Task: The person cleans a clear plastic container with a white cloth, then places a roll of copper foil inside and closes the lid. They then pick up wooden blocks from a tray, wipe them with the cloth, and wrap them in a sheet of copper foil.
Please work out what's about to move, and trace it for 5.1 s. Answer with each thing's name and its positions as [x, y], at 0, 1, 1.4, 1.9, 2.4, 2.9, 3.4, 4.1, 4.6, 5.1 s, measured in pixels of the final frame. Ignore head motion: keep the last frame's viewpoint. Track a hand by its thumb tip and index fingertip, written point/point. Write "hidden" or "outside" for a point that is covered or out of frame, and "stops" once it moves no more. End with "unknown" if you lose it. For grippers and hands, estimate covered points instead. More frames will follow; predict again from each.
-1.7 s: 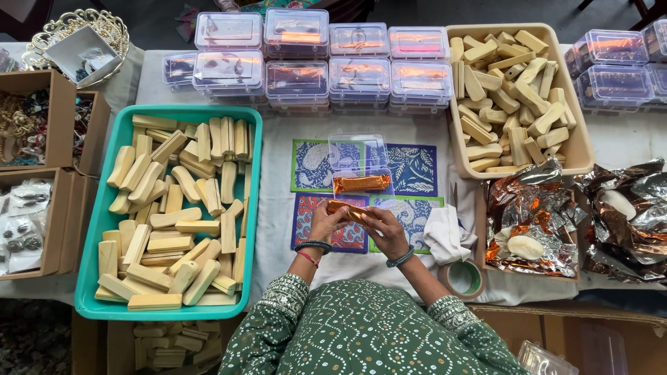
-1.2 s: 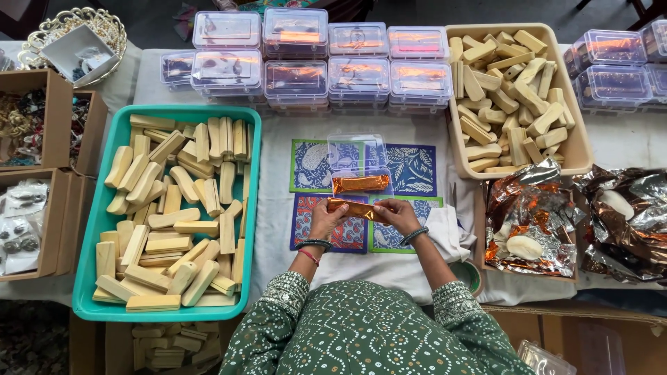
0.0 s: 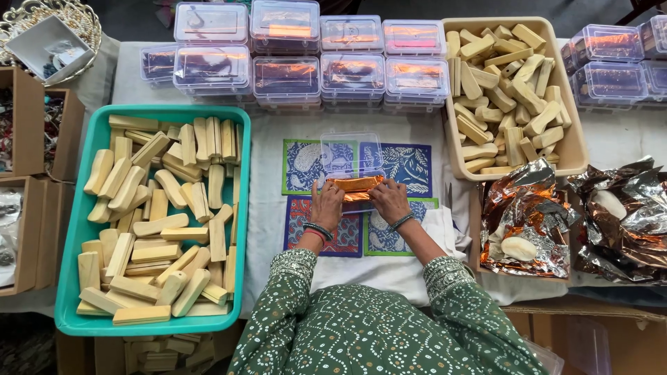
left hand: [339, 202]/[341, 197] [334, 202]/[339, 193] [334, 204]/[339, 193] [331, 202]/[334, 199] [332, 203]/[329, 202] [330, 198]/[328, 200] [340, 199]/[336, 190] [344, 192]/[341, 203] [337, 197]/[335, 193] [330, 203]/[332, 190]

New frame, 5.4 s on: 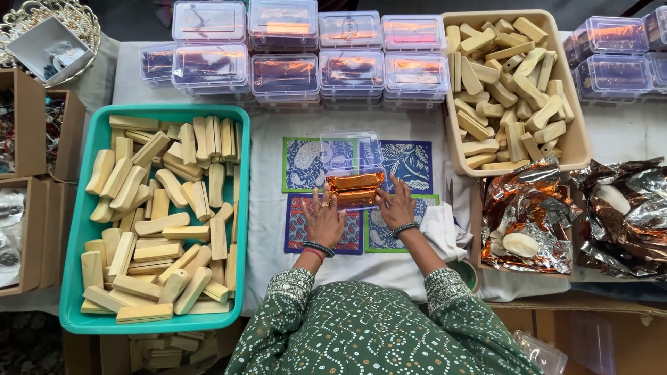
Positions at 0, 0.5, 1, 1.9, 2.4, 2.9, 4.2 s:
left hand: [344, 211]/[334, 196] [343, 216]/[331, 199] [330, 212]/[319, 200] [327, 213]/[326, 200] [341, 221]/[332, 202] [340, 222]/[331, 203] [329, 233]/[329, 204]
right hand: [376, 199]/[376, 192] [376, 202]/[377, 197] [387, 170]/[391, 161] [377, 196]/[381, 177] [377, 205]/[384, 178] [378, 204]/[386, 185] [379, 202]/[382, 188]

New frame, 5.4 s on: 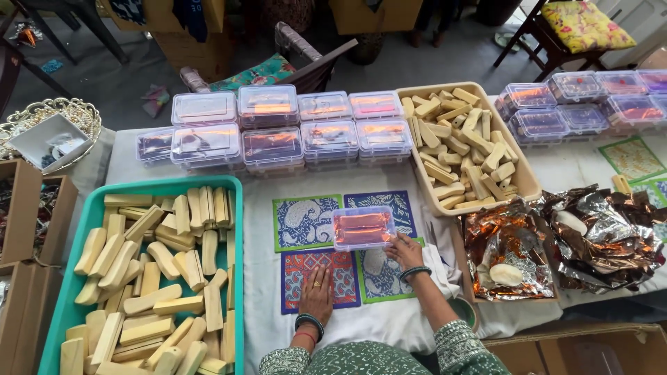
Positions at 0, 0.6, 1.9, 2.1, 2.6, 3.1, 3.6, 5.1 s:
clear plastic container with hinged lid: [364, 227] [365, 161] [280, 137] stops
copper foil-wrapped block: [364, 235] [365, 169] [281, 144] [279, 143] [279, 142] [280, 141] hidden hidden
white cloth: [442, 271] [442, 271] [442, 271] [442, 271] [442, 271] [442, 271] [442, 271] [403, 251]
left hand: [330, 287]/[327, 268] [333, 285]/[330, 267] [336, 282]/[333, 265] [336, 281]/[332, 265] [336, 282]/[332, 265] [335, 282]/[332, 264] [335, 287]/[333, 269] [342, 312]/[334, 294]
right hand: [392, 236]/[393, 232] [396, 170]/[395, 169] [309, 139]/[313, 139] [307, 140]/[311, 139] [308, 140]/[310, 136] [319, 163]/[318, 159] [394, 278]/[391, 276] [411, 272]/[405, 259]

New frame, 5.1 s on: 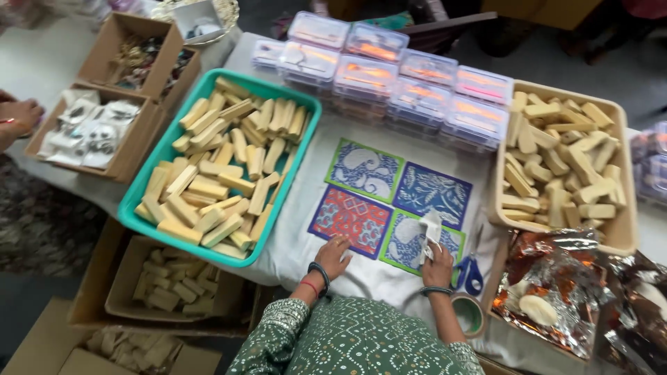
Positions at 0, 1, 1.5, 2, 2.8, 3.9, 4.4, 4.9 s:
white cloth: [430, 233] [423, 234] [424, 232] [424, 231] [422, 233] [360, 179] [379, 199] [369, 191]
pale wooden block: hidden hidden hidden [242, 159] [258, 183] [359, 218] [370, 227] [359, 218]
left hand: [348, 259]/[349, 241] [211, 143]/[186, 119] [213, 134]/[179, 119] [248, 170]/[235, 148] [242, 177]/[259, 179] [348, 198]/[372, 202] [368, 212]/[375, 226] [357, 197]/[373, 199]
right hand: [430, 257]/[429, 242] [417, 260]/[423, 245] [416, 260]/[422, 243] [416, 259]/[423, 242] [420, 256]/[423, 244] [363, 216]/[365, 199] [387, 195]/[385, 187] [359, 223]/[360, 206]

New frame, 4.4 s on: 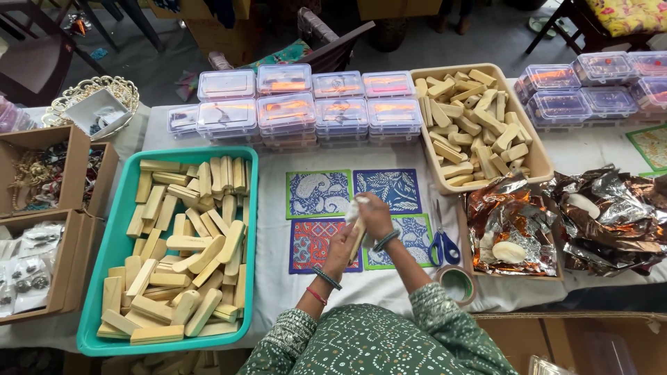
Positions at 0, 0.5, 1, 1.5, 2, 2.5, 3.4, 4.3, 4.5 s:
white cloth: [355, 209] [344, 205] [332, 211] [350, 215] [352, 231] [360, 205] [356, 194] [359, 210] [356, 196]
pale wooden block: [356, 237] [343, 233] [344, 214] [355, 237] [336, 221] [362, 236] [356, 236] [353, 210] [356, 231]
left hand: [350, 225]/[361, 235] [334, 215]/[349, 211] [323, 216]/[343, 210] [362, 227]/[365, 229] [316, 211]/[333, 209] [356, 211]/[368, 207] [346, 209]/[363, 208] [338, 204]/[355, 200] [349, 207]/[368, 217]
right hand: [361, 203]/[357, 196] [347, 238]/[341, 222] [350, 252]/[341, 235] [356, 201]/[353, 203] [346, 249]/[348, 228] [362, 195]/[360, 191] [356, 215]/[356, 193] [356, 236]/[352, 212] [362, 210]/[362, 186]

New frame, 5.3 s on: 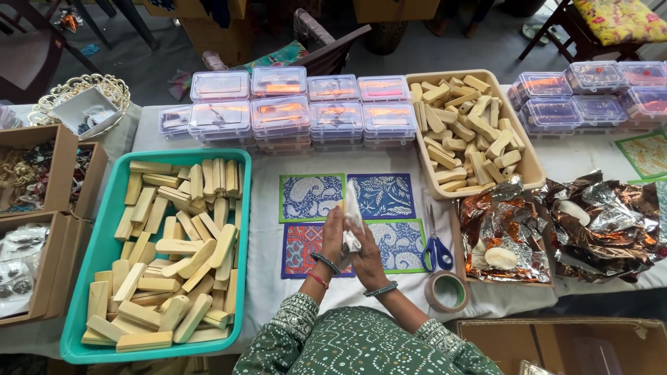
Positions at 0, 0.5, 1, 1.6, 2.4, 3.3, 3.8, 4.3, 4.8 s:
white cloth: [351, 217] [359, 204] [358, 223] [353, 198] [353, 202] [372, 231] [358, 229] [355, 231] [374, 219]
pale wooden block: [342, 217] [360, 237] [330, 218] [356, 229] [356, 235] [337, 214] [346, 213] [345, 212] [354, 225]
left hand: [333, 208]/[345, 206] [356, 215]/[368, 222] [318, 201]/[335, 198] [361, 218]/[367, 212] [347, 210]/[358, 203] [320, 201]/[339, 203] [340, 210]/[349, 211] [333, 207]/[350, 212] [349, 217]/[354, 220]
right hand: [352, 246]/[345, 220] [360, 197]/[362, 198] [366, 246]/[359, 222] [357, 188]/[355, 192] [350, 196]/[349, 193] [376, 241]/[376, 223] [348, 229]/[356, 222] [344, 226]/[349, 220] [369, 198]/[371, 200]

